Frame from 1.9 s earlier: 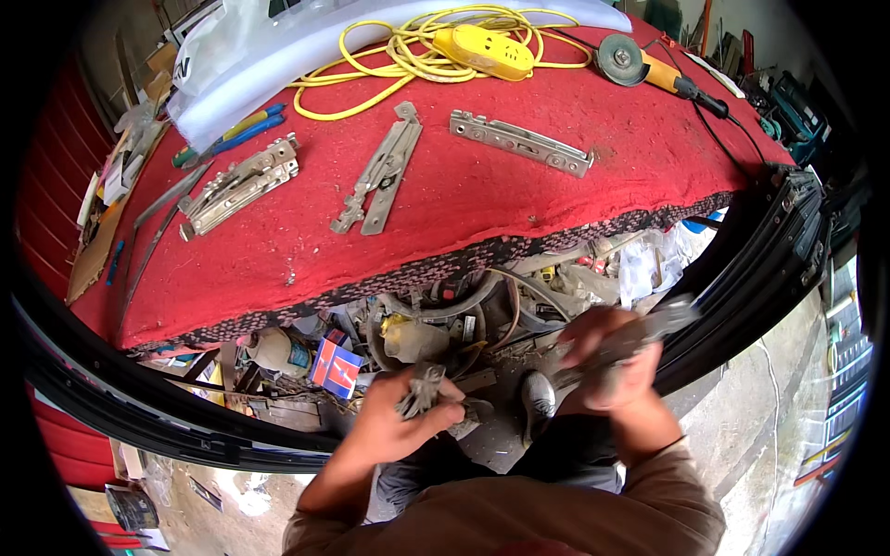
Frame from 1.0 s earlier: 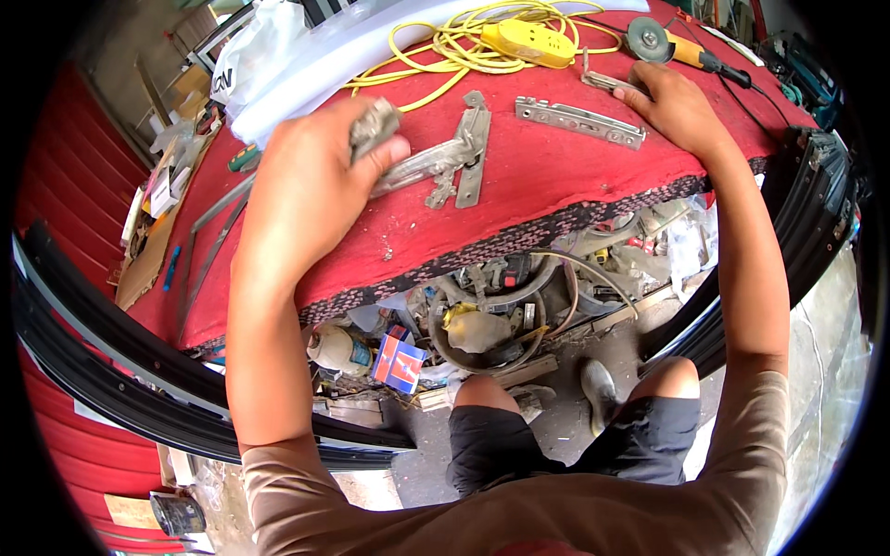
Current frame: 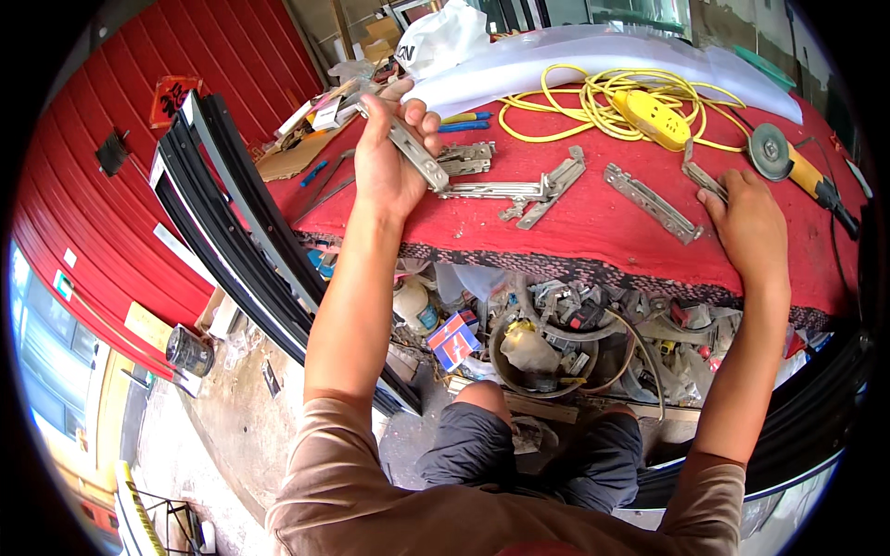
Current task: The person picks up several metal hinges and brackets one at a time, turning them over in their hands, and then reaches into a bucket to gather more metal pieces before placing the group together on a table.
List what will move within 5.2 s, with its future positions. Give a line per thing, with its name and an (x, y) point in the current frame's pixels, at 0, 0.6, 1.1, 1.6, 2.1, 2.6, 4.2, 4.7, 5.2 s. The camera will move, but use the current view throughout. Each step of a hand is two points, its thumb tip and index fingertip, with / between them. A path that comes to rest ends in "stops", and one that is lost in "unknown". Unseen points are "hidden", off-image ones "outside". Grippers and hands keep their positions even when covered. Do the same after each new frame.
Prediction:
folding metal window hinge: (406, 142) (673, 133) (686, 129) (702, 130) (740, 157) (760, 180) (694, 115) (694, 132) (707, 140)
long metal hinge with corner bracket: (706, 181) (735, 192) (779, 212) stops
left hand: (362, 93)/(411, 84) (670, 79)/(683, 95) (688, 82)/(701, 91) (694, 91)/(706, 88) (703, 117)/(707, 115) (729, 195)/(732, 181) (731, 166)/(717, 134) (727, 179)/(724, 156) (732, 195)/(727, 166)
right hand: (709, 193)/(728, 192) (737, 202)/(749, 202) (700, 175)/(693, 176) (721, 175)/(712, 184) (767, 170)/(766, 162) (784, 175)/(786, 160) (735, 185)/(734, 174) (742, 187)/(746, 178) (765, 183)/(767, 177)

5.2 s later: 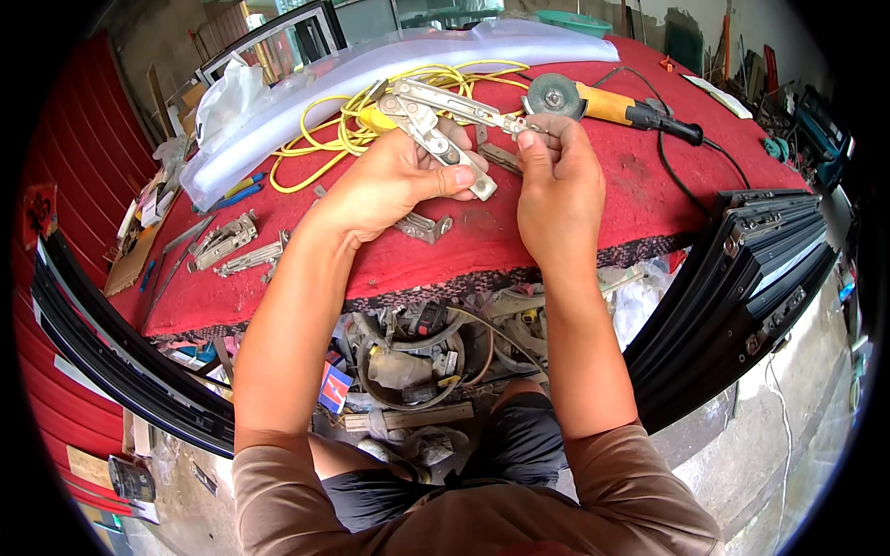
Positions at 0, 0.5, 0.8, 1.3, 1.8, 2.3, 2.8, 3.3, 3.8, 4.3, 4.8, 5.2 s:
folding metal window hinge: (438, 125) (444, 106) (437, 105) (437, 110) (439, 107) (433, 105) (430, 107) (429, 121) (215, 152) (235, 196) (257, 194) (267, 187)
folding metal window hinge: (421, 227) (421, 227) (421, 227) (421, 227) (421, 227) (421, 227) (421, 227) (421, 227) (421, 227) (393, 222) (393, 236) (383, 246)
left hand: (474, 171)/(473, 141) (454, 136)/(462, 96) (457, 144)/(460, 90) (474, 148)/(464, 107) (481, 145)/(465, 110) (478, 142)/(464, 114) (473, 141)/(467, 97) (445, 178)/(454, 150) (232, 179)/(235, 153) (252, 221)/(250, 197) (268, 216)/(268, 198) (272, 215)/(278, 197)
right hand: (528, 138)/(532, 131) (513, 141)/(504, 133) (506, 149)/(494, 142) (491, 161)/(483, 155) (494, 156)/(483, 157) (490, 156)/(482, 157) (483, 163)/(491, 145) (520, 149)/(518, 126) (469, 181)/(473, 160) (444, 225)/(443, 211) (452, 236)/(446, 218) (457, 233)/(433, 215)

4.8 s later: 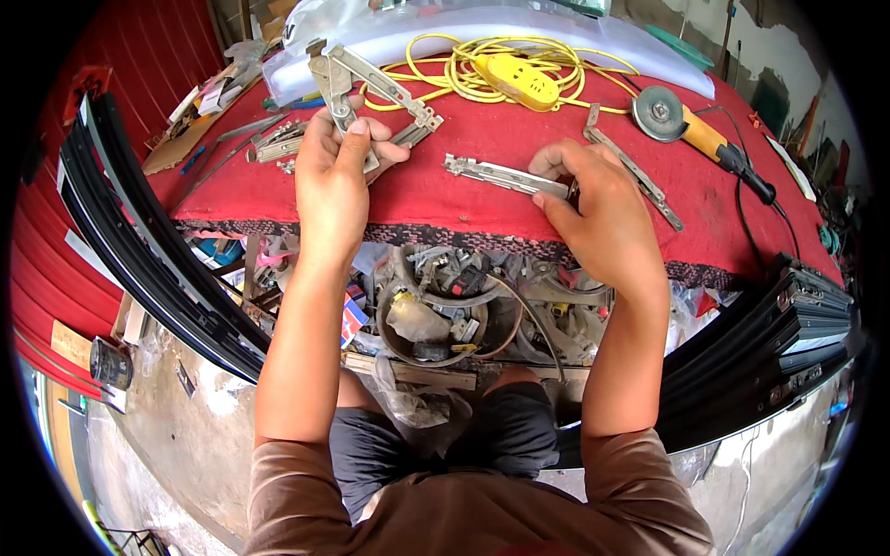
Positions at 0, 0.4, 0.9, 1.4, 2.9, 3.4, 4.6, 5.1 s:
folding metal window hinge: (357, 97) (372, 94) (382, 89) (399, 83) (362, 103) (354, 119) (353, 134) (357, 136)
folding metal window hinge: (508, 178) (506, 182) (483, 166) (456, 148) stops
left hand: (365, 121)/(366, 107) (370, 122)/(378, 108) (369, 127)/(390, 115) (387, 117)/(407, 104) (276, 114)/(374, 77) (303, 145)/(394, 86) (363, 165)/(375, 113) (382, 160)/(375, 123)
right hand: (549, 201)/(550, 182) (557, 200)/(543, 174) (425, 158)/(447, 122) (466, 129)/(484, 106) (402, 163)/(429, 135) (420, 166)/(434, 146) (383, 202)/(408, 170) (392, 192)/(409, 168)

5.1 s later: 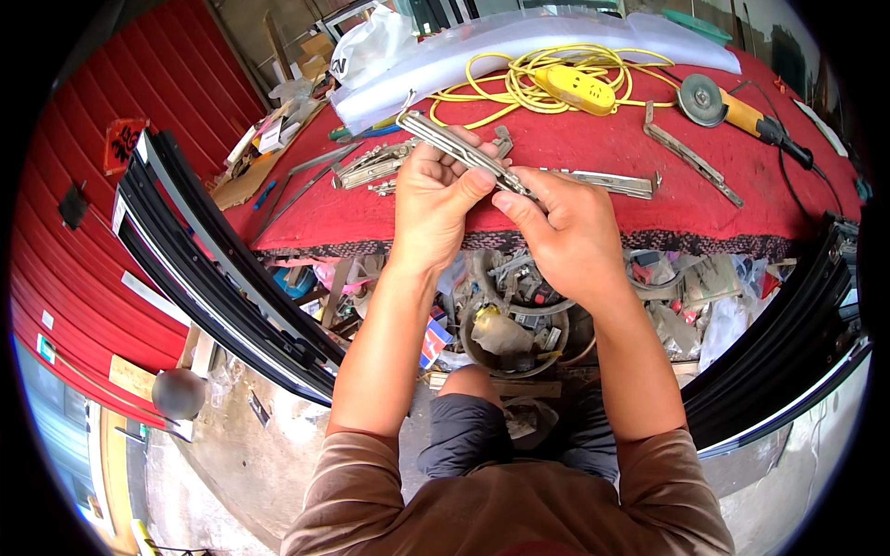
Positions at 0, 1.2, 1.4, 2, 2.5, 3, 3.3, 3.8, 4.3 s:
folding metal window hinge: (459, 150) (585, 181) (576, 177) (530, 156) (525, 161) (551, 179) (555, 192) (547, 192) (549, 181)
left hand: (489, 170)/(470, 138) (557, 192)/(554, 154) (550, 188)/(552, 142) (527, 168)/(501, 114) (523, 170)/(508, 131) (526, 160)/(506, 122) (516, 152)/(499, 122) (519, 157)/(502, 129) (529, 157)/(500, 130)
right hand: (502, 199)/(509, 176) (606, 195)/(616, 172) (600, 193)/(618, 172) (536, 190)/(552, 177) (530, 197)/(543, 180) (543, 114)/(545, 105) (496, 136)/(526, 139) (503, 131)/(521, 139) (504, 126)/(519, 135)

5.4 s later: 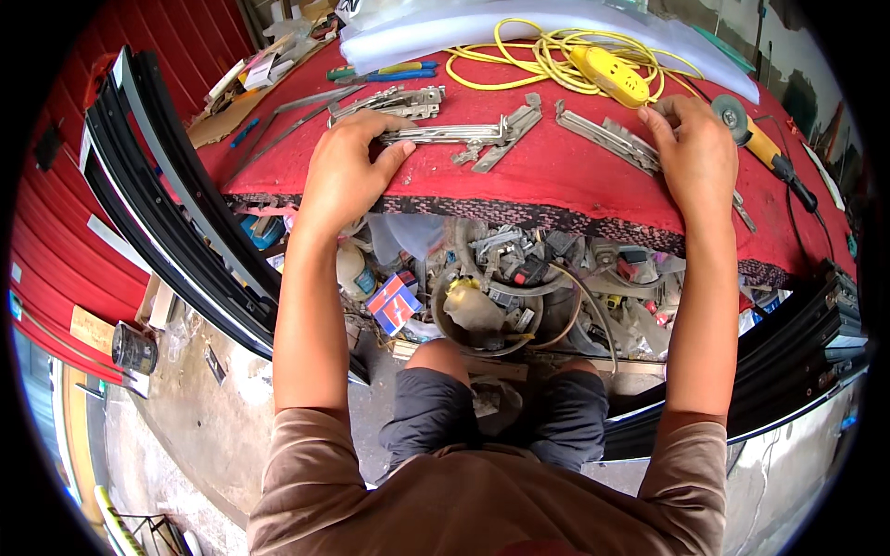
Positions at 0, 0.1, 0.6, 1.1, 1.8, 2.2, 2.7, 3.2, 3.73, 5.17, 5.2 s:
folding metal window hinge: (442, 133) (446, 135) (403, 89) (420, 119) (420, 119) (424, 127) (426, 122) (490, 99) (494, 71) (563, 79) (562, 79)
folding metal window hinge: (503, 136) (503, 136) (499, 138) (500, 142) (499, 140) (505, 152) (523, 156) stops
left hand: (406, 147)/(404, 126) (405, 145)/(400, 127) (373, 110)/(365, 131) (391, 121)/(375, 120) (391, 123)/(376, 121) (389, 138)/(387, 123) (388, 137)/(388, 114) (447, 121)/(440, 84) (444, 60)/(444, 41) (495, 29)/(522, 30) (494, 28)/(520, 26)
right hand: (646, 114)/(665, 117) (646, 110)/(662, 116) (530, 135)/(527, 113) (527, 142)/(504, 121) (526, 141)/(512, 121) (534, 151)/(513, 134) (507, 124)/(522, 97) (520, 112)/(529, 87) (521, 96)/(538, 70) (571, 45)/(563, 58) (570, 45)/(557, 58)

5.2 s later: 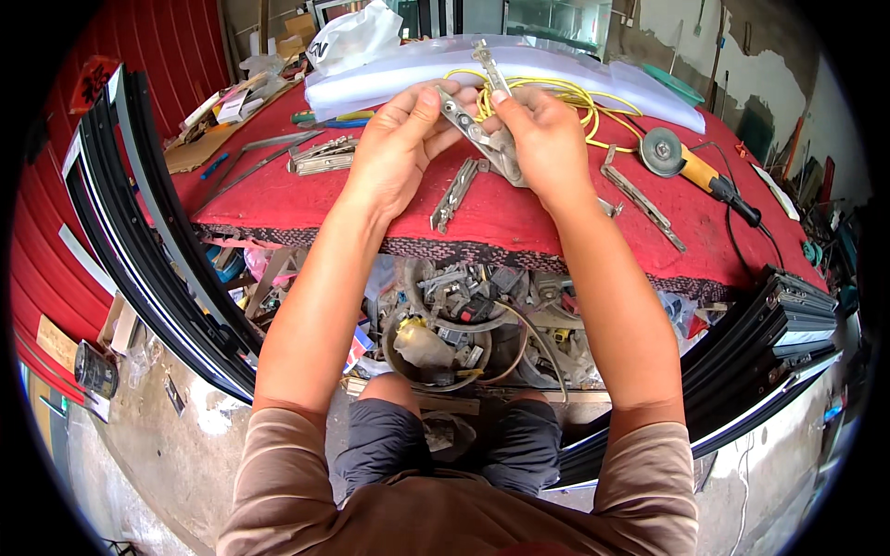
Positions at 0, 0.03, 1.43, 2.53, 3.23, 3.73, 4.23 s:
folding metal window hinge: (489, 128) (488, 128) (355, 114) (421, 218) stops
folding metal window hinge: (456, 193) (456, 193) (454, 198) (485, 131) (497, 138) (480, 154) (472, 159)
left hand: (428, 86)/(455, 84) (426, 86)/(454, 81) (361, 101)/(365, 86) (457, 96)/(470, 95) (452, 98)/(467, 105) (440, 101)/(483, 83) (435, 98)/(472, 91)
right hand: (498, 96)/(493, 108) (496, 96)/(488, 109) (475, 201)/(448, 191) (472, 115)/(462, 124) (499, 93)/(485, 98) (479, 105)/(453, 108) (466, 116)/(441, 124)

